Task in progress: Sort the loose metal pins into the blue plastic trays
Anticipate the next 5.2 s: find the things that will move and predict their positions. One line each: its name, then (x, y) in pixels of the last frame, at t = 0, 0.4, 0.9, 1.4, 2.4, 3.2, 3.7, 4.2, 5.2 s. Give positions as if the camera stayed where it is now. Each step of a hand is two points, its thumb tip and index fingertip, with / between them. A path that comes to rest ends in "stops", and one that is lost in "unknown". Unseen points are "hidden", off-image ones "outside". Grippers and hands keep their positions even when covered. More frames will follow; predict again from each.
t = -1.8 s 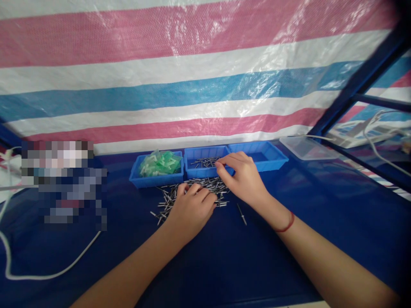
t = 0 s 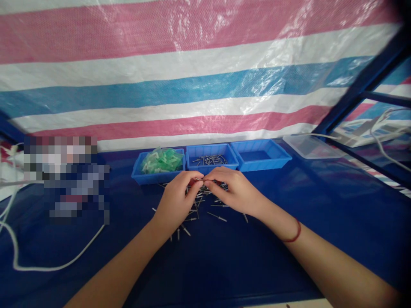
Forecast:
silver metal pin: (204, 179) (203, 179) (202, 178) (209, 160) hidden hidden hidden hidden hidden
left hand: (200, 183)/(203, 179) (201, 182)/(202, 180) (197, 181)/(200, 180) (201, 186)/(205, 184) (219, 204)/(219, 202) (217, 201)/(215, 203) (217, 205)/(214, 207) (214, 204)/(213, 207) (201, 185)/(204, 183)
right hand: (207, 183)/(203, 189) (205, 185)/(203, 189) (206, 182)/(205, 183) (211, 162)/(214, 156) (218, 167)/(213, 169) (217, 169)/(213, 171) (216, 170)/(212, 173) (214, 174)/(211, 178) (203, 188)/(204, 196)

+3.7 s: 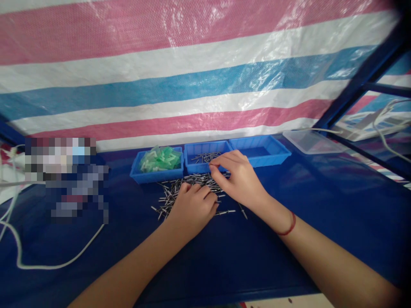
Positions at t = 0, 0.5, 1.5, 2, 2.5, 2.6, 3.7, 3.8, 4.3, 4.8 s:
silver metal pin: hidden hidden (201, 179) (199, 175) (203, 157) (204, 155) hidden hidden hidden hidden
left hand: (215, 203)/(212, 205) (212, 201)/(211, 205) (199, 183)/(201, 181) (195, 178)/(198, 174) (197, 180)/(200, 171) (197, 182)/(201, 174) (199, 198)/(195, 201) (199, 195)/(194, 201) (197, 199)/(196, 204) (192, 182)/(195, 187)
right hand: (213, 168)/(210, 170) (211, 172)/(208, 176) (200, 186)/(201, 194) (201, 179)/(201, 182) (206, 164)/(208, 164) (206, 160)/(208, 157) (211, 173)/(207, 175) (211, 173)/(206, 175) (208, 178)/(205, 182) (201, 183)/(202, 185)

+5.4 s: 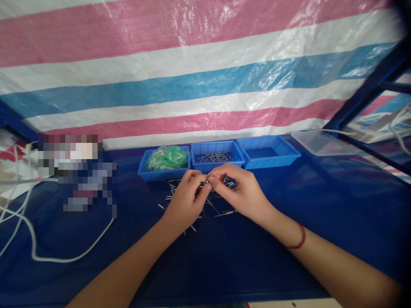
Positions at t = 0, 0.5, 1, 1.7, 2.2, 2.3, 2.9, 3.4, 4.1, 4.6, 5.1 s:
silver metal pin: (207, 179) (210, 176) (214, 154) hidden hidden hidden hidden hidden hidden hidden hidden
silver metal pin: hidden hidden hidden hidden hidden hidden hidden (213, 182) (212, 178) (216, 161) hidden
left hand: (210, 185)/(213, 184) (207, 181)/(207, 180) (203, 178)/(202, 169) (215, 198)/(215, 200) (212, 198)/(213, 199) (211, 198)/(212, 200) (211, 198)/(214, 198) (213, 189)/(211, 185) (207, 182)/(208, 180) (207, 182)/(208, 175) (213, 202)/(212, 205)
right hand: (212, 180)/(210, 183) (213, 179)/(208, 179) (220, 161)/(216, 159) (234, 180)/(228, 186) (229, 187)/(225, 193) (227, 190)/(224, 196) (226, 192)/(224, 194) (217, 186)/(219, 188) (213, 182)/(213, 184) (218, 166)/(222, 169) (223, 168)/(220, 169)

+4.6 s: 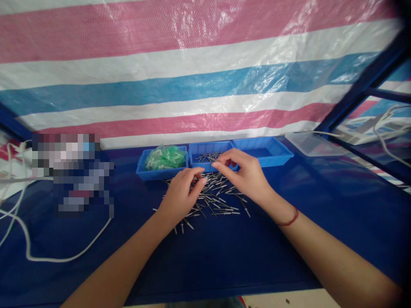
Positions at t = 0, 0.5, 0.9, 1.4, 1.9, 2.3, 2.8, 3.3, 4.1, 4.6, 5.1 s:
left hand: (205, 181)/(206, 174) (210, 200)/(210, 203) (210, 199)/(208, 201) (209, 200)/(208, 202) (201, 179)/(202, 179) (205, 182)/(205, 177) (204, 180)/(202, 178) (218, 196)/(224, 191) (220, 195)/(221, 187) (219, 196)/(221, 189) (210, 181)/(210, 180)
right hand: (216, 165)/(219, 168) (220, 167)/(218, 168) (219, 172)/(215, 174) (216, 176)/(214, 179) (209, 179)/(209, 182) (209, 178)/(206, 178) (211, 178)/(203, 177) (225, 157)/(228, 164) (233, 183)/(228, 186) (237, 183)/(235, 187) (217, 182)/(215, 184)

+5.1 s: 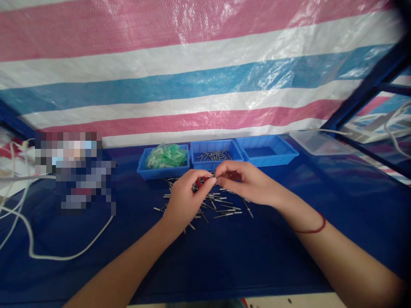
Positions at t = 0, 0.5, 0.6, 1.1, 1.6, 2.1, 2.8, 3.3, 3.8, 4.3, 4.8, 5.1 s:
pile of metal pins: (213, 198) (213, 198) (213, 198) (213, 198) (197, 195) (188, 197) (199, 184) (209, 197) stops
silver metal pin: (215, 177) (210, 174) (210, 174) (227, 152) hidden hidden hidden hidden hidden hidden hidden hidden
silver metal pin: hidden hidden hidden hidden hidden hidden hidden hidden (207, 177) (206, 176) (206, 173) (224, 152)
left hand: (212, 181)/(211, 179) (208, 179)/(210, 176) (208, 178)/(210, 176) (208, 180)/(209, 172) (183, 190)/(184, 188) (179, 214)/(182, 191) (191, 198)/(190, 187) (206, 191)/(204, 184) (206, 182)/(205, 177) (204, 180)/(206, 176) (201, 177)/(204, 175) (195, 171)/(196, 163)
right hand: (219, 182)/(217, 183) (217, 181)/(215, 180) (216, 180)/(217, 179) (226, 158)/(229, 156) (214, 189)/(205, 180) (200, 206)/(191, 190) (212, 189)/(211, 190) (211, 188)/(212, 187) (212, 180)/(210, 183) (209, 180)/(206, 181) (211, 179)/(209, 174) (227, 155)/(225, 149)

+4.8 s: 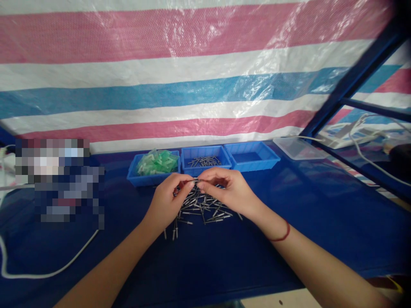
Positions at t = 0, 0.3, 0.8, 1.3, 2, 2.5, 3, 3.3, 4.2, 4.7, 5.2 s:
pile of metal pins: (198, 201) (198, 201) (184, 198) (183, 200) (197, 201) (200, 198) (198, 197) (199, 198) (213, 198) (207, 200) (207, 201)
silver metal pin: (196, 180) (213, 158) hidden hidden hidden hidden hidden hidden hidden hidden hidden
left hand: (191, 183)/(194, 181) (185, 178)/(186, 169) (164, 167)/(169, 159) (167, 171)/(174, 163) (183, 202)/(186, 189) (179, 247)/(176, 198) (183, 240)/(178, 192) (184, 236)/(179, 194) (219, 216)/(209, 187) (197, 183)/(197, 169) (193, 173)/(187, 172)
right hand: (200, 185)/(199, 181) (215, 161)/(214, 155) (184, 222)/(174, 203) (197, 203)/(190, 205) (212, 198)/(203, 185) (233, 236)/(232, 185) (231, 233)/(225, 187) (231, 230)/(225, 188) (229, 220)/(225, 200) (228, 209)/(225, 207) (237, 170)/(234, 161)

